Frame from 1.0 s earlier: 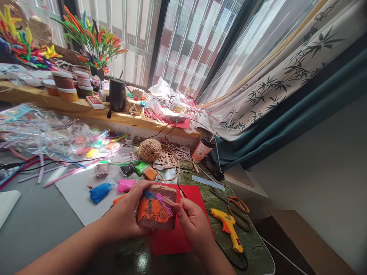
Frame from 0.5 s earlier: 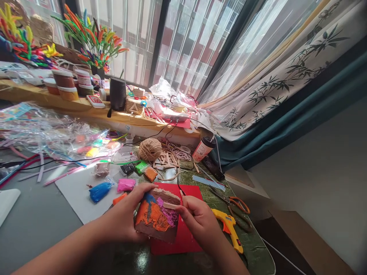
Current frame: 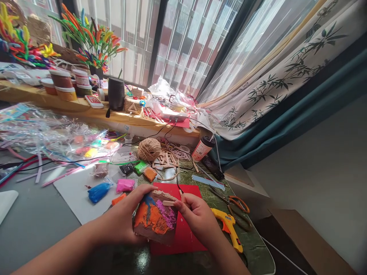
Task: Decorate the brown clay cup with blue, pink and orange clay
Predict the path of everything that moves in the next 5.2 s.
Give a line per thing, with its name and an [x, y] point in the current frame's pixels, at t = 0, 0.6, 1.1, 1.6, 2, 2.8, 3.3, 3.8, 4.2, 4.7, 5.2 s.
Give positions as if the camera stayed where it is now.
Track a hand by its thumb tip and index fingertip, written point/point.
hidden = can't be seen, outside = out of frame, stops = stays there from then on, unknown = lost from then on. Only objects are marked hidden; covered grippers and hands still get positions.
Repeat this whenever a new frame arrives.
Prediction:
brown clay cup with colored patches: [156, 217] [156, 216] [156, 209] [156, 216] [156, 218] [156, 218] [157, 215] [155, 217] [157, 220] [155, 215] [160, 212]
wooden craft stick: [171, 203] [171, 201] [172, 215] [164, 206] [164, 206] [164, 205] [170, 203] [164, 207] [169, 211] [168, 204] [181, 196]
left hand: [148, 233]/[156, 188] [147, 233]/[155, 188] [149, 224]/[155, 187] [152, 231]/[158, 189] [152, 236]/[158, 191] [151, 235]/[160, 192] [151, 233]/[160, 191] [152, 236]/[159, 191] [149, 236]/[160, 194] [149, 234]/[156, 190] [150, 253]/[148, 181]
right hand: [175, 199]/[188, 213] [176, 198]/[186, 214] [179, 218]/[189, 236] [169, 204]/[181, 220] [171, 206]/[179, 222] [168, 204]/[179, 222] [174, 200]/[176, 220] [167, 208]/[180, 225] [173, 209]/[185, 224] [170, 206]/[177, 224] [178, 188]/[165, 194]

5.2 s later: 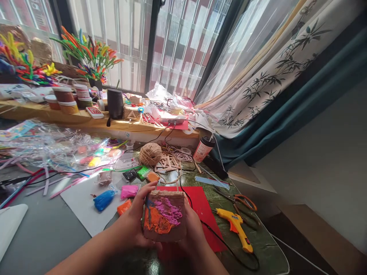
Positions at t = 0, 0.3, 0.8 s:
brown clay cup with colored patches: [165, 216] [154, 214] [152, 217]
wooden craft stick: [185, 199] [181, 190] [181, 192]
left hand: [158, 259]/[151, 186] [131, 186]/[147, 181] unknown
right hand: [181, 191]/[169, 198] [179, 194]/[170, 191] [175, 194]/[164, 193]

